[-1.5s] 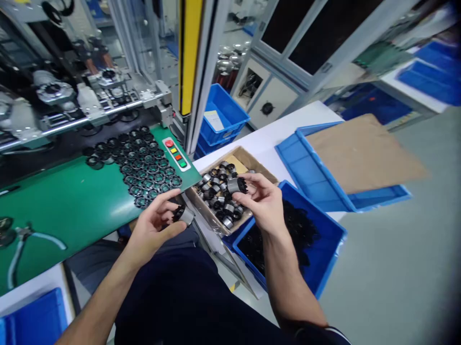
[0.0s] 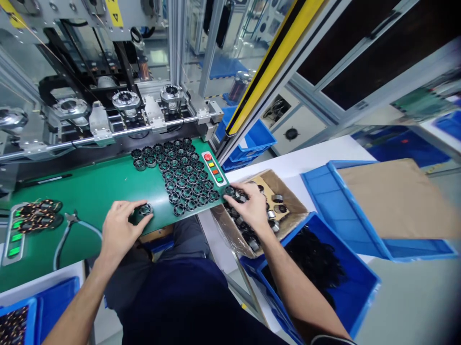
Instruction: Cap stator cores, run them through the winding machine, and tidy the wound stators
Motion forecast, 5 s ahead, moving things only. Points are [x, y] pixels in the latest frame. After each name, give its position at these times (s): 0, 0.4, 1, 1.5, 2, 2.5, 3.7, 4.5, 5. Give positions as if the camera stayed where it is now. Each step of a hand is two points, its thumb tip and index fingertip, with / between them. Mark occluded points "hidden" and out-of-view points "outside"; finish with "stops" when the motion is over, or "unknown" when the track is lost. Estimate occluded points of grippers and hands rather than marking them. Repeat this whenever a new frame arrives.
black-capped steel stator core: [143, 212] [132, 216] outside [10, 122] [24, 123] [26, 127] [10, 124] stops
black-capped steel stator core: [233, 195] [232, 187] [81, 104] [80, 112] [82, 111] [77, 118] [74, 113] stops
left hand: [150, 212]/[144, 203] [136, 219]/[131, 208] outside [6, 130]/[2, 115] [11, 126]/[13, 116] [24, 141]/[8, 119] [148, 258]/[146, 235] [68, 255]/[74, 244] [31, 270]/[45, 258]
right hand: [226, 193]/[231, 185] [224, 189]/[231, 178] [74, 113]/[68, 98] [81, 119]/[66, 106] [74, 117]/[67, 108] [76, 136]/[64, 111] [216, 149]/[206, 130] [220, 196]/[213, 186] [227, 194]/[226, 185]

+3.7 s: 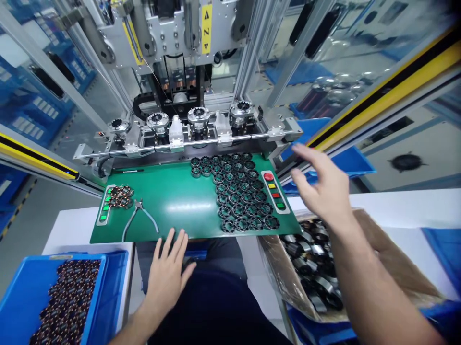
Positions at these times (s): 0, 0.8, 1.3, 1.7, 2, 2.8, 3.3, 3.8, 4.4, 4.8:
handful of capped stator cores: hidden hidden hidden hidden hidden [384, 247] [382, 247] [353, 239] [405, 253] [417, 269]
left hand: [190, 259]/[191, 237] [135, 231]/[139, 223] [113, 232]/[120, 227] unknown
right hand: [295, 170]/[284, 148] [281, 224]/[273, 209] [291, 224]/[290, 212] [431, 306]/[449, 302] [397, 270]/[410, 263] [375, 247]/[382, 249] [377, 252]/[374, 237] [349, 244]/[347, 234] [407, 256]/[397, 245] [412, 269]/[418, 265]

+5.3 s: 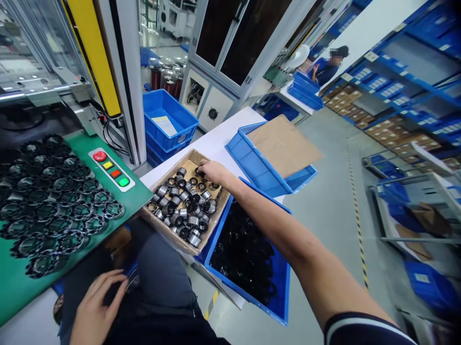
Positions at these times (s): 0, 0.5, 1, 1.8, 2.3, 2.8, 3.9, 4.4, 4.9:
handful of capped stator cores: [200, 172] [209, 175] [211, 177] [203, 179] [202, 180] [114, 257] outside outside outside
right hand: [198, 180]/[197, 173] [205, 181]/[203, 174] [205, 178]/[206, 170] [199, 183]/[204, 176] [195, 186]/[201, 180] [100, 297]/[79, 292] [157, 283]/[152, 268] [156, 266]/[151, 251] unknown

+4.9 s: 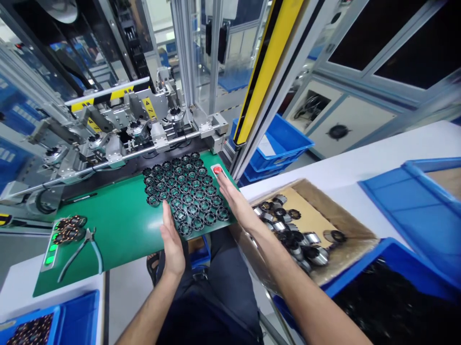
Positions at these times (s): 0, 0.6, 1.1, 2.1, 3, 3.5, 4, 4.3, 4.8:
handful of capped stator cores: hidden hidden hidden [337, 224] [309, 214] [331, 229] [156, 239] [160, 224] [164, 216]
left hand: [159, 225]/[165, 200] [163, 219]/[168, 198] [259, 256]/[248, 221] [316, 203]/[302, 193] [287, 268]/[292, 270] [159, 249]/[157, 245] [132, 268]/[128, 216] [175, 231]/[147, 204] [176, 223]/[152, 198]

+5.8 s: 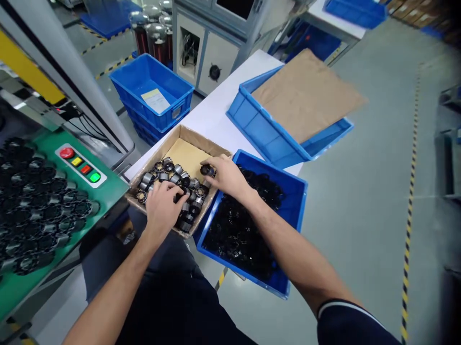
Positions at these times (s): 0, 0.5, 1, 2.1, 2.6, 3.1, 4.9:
handful of capped stator cores: [208, 171] [207, 169] [208, 173] [197, 175] [55, 323] outside outside
left hand: [185, 194]/[182, 197] [196, 166]/[194, 166] [202, 179]/[199, 178] [85, 305]/[86, 311] outside outside outside
right hand: [204, 177]/[199, 165] [206, 178]/[204, 171] [213, 180]/[207, 177] [197, 177]/[193, 174] [56, 342]/outside outside [142, 328]/[128, 311]

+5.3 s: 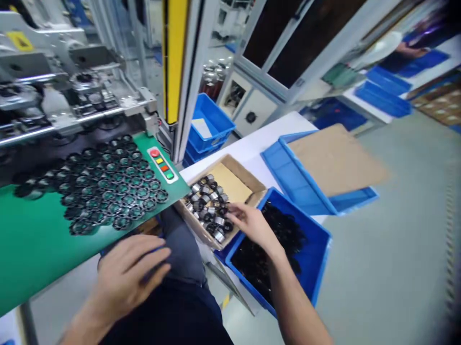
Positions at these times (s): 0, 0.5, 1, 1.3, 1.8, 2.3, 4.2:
handful of capped stator cores: hidden [224, 188] [234, 192] [237, 200] [233, 208] [178, 249] [53, 212]
left hand: [158, 259]/[165, 253] [223, 187]/[221, 184] [228, 187]/[223, 184] [229, 187]/[229, 183] [198, 277]/[203, 275] [120, 334]/[89, 304] [74, 222]/[33, 203]
right hand: [225, 212]/[223, 208] [220, 193]/[221, 190] [231, 197]/[234, 192] [238, 205]/[235, 198] [237, 213]/[229, 213] [180, 257]/[175, 254] [226, 227]/[223, 220]

